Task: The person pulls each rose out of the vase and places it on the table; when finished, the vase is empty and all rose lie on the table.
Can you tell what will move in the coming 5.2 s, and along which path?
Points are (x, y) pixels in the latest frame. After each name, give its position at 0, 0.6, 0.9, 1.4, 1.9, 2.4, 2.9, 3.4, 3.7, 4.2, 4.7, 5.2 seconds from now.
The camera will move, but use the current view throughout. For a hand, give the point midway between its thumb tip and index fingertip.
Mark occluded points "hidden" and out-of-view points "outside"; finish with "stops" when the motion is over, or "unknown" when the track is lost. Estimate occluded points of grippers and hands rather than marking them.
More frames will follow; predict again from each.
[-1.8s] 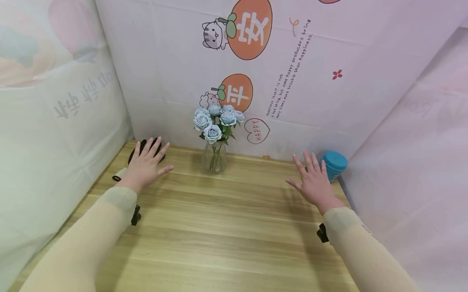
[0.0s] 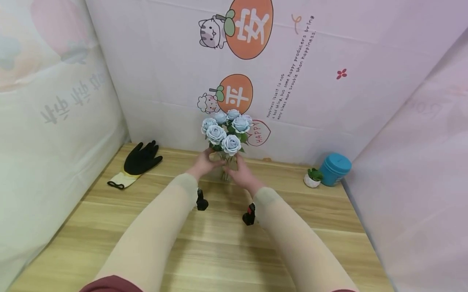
clear glass vase: (224, 166) (231, 178) (236, 186) (240, 190) stops
pale blue rose: (208, 126) (221, 143) (230, 153) (235, 159) (235, 159) (238, 154) (232, 139) (173, 112) (164, 119) (168, 156) (168, 170) (167, 171)
pale blue rose: (216, 135) (236, 149) (248, 159) (254, 163) stops
pale blue rose: (220, 118) (226, 131) (231, 139) (235, 143) stops
pale blue rose: (233, 114) (235, 123) (238, 130) stops
pale blue rose: (231, 144) (256, 155) (267, 162) (275, 164) stops
pale blue rose: (241, 124) (253, 133) (260, 139) (264, 141) stops
pale blue rose: (247, 119) (250, 125) (253, 130) stops
left hand: (225, 154) (232, 169) (236, 177) (234, 172) (243, 167) (244, 161) (241, 142) (193, 118) (175, 131) (172, 165) (170, 179) (200, 160)
right hand: (233, 158) (242, 167) (247, 173) (252, 177) (251, 176) (252, 175) (252, 176) (252, 178) (253, 181) stops

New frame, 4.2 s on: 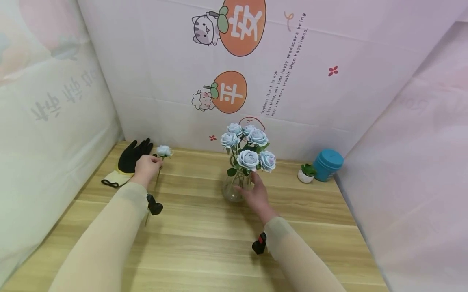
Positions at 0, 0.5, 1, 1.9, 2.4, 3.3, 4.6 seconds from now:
pale blue rose: (163, 153) (163, 168) stops
pale blue rose: (248, 160) (248, 160) (248, 160) (256, 159) (251, 136) (185, 106) (186, 168)
left hand: (167, 162) (165, 177) (195, 157) (249, 168) (250, 148) (195, 127) (186, 179)

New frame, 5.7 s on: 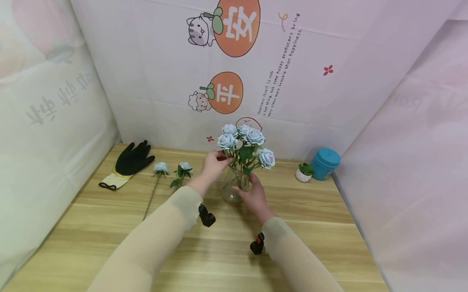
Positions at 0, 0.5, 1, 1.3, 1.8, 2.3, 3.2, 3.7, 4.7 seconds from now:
pale blue rose: (227, 142) (227, 126) (191, 96) (195, 120) (204, 165) (205, 171) (201, 173) stops
pale blue rose: (230, 130) (230, 130) (230, 130) (230, 130) (230, 130) (230, 130) (230, 130) (228, 134) (223, 111)
left hand: (236, 158) (237, 142) (208, 119) (203, 140) (207, 178) (206, 183) (231, 165) (237, 152) (233, 128)

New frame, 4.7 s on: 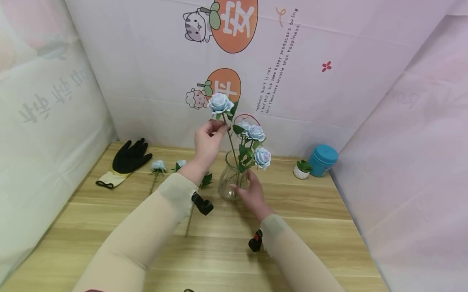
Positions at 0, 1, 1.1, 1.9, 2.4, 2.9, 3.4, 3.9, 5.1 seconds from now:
pale blue rose: (221, 108) (132, 127) (132, 139) (138, 159) (141, 172) stops
pale blue rose: (262, 157) (262, 157) (262, 157) (262, 157) (262, 157) (262, 157) (262, 157) (262, 156) (297, 135)
left hand: (231, 125) (135, 141) (134, 153) unknown
right hand: (240, 175) (242, 176) (242, 176) (242, 175) (241, 175) (241, 177) (256, 164) (252, 162) (295, 149)

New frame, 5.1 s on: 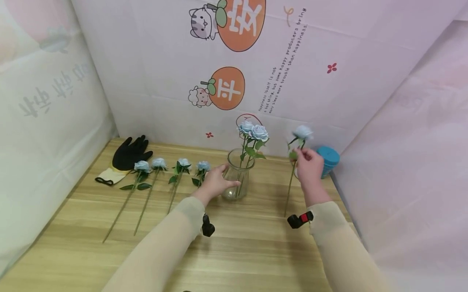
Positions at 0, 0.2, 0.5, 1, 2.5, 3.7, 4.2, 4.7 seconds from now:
pale blue rose: (301, 136) (282, 157) (267, 172) (261, 177) stops
pale blue rose: (260, 134) (260, 134) (260, 134) (260, 134) (277, 122) (295, 160) (282, 176) (280, 178)
right hand: (299, 150) (286, 167) (275, 184) (270, 187) (268, 139) (300, 176) (290, 191) (293, 183)

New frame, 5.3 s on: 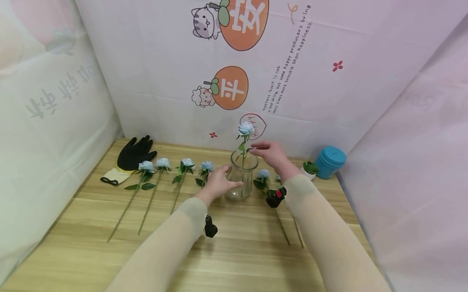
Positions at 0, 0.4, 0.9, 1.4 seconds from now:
pale blue rose: (246, 130) (244, 131) (259, 122) hidden
right hand: (256, 148) (245, 150) (255, 139) unknown

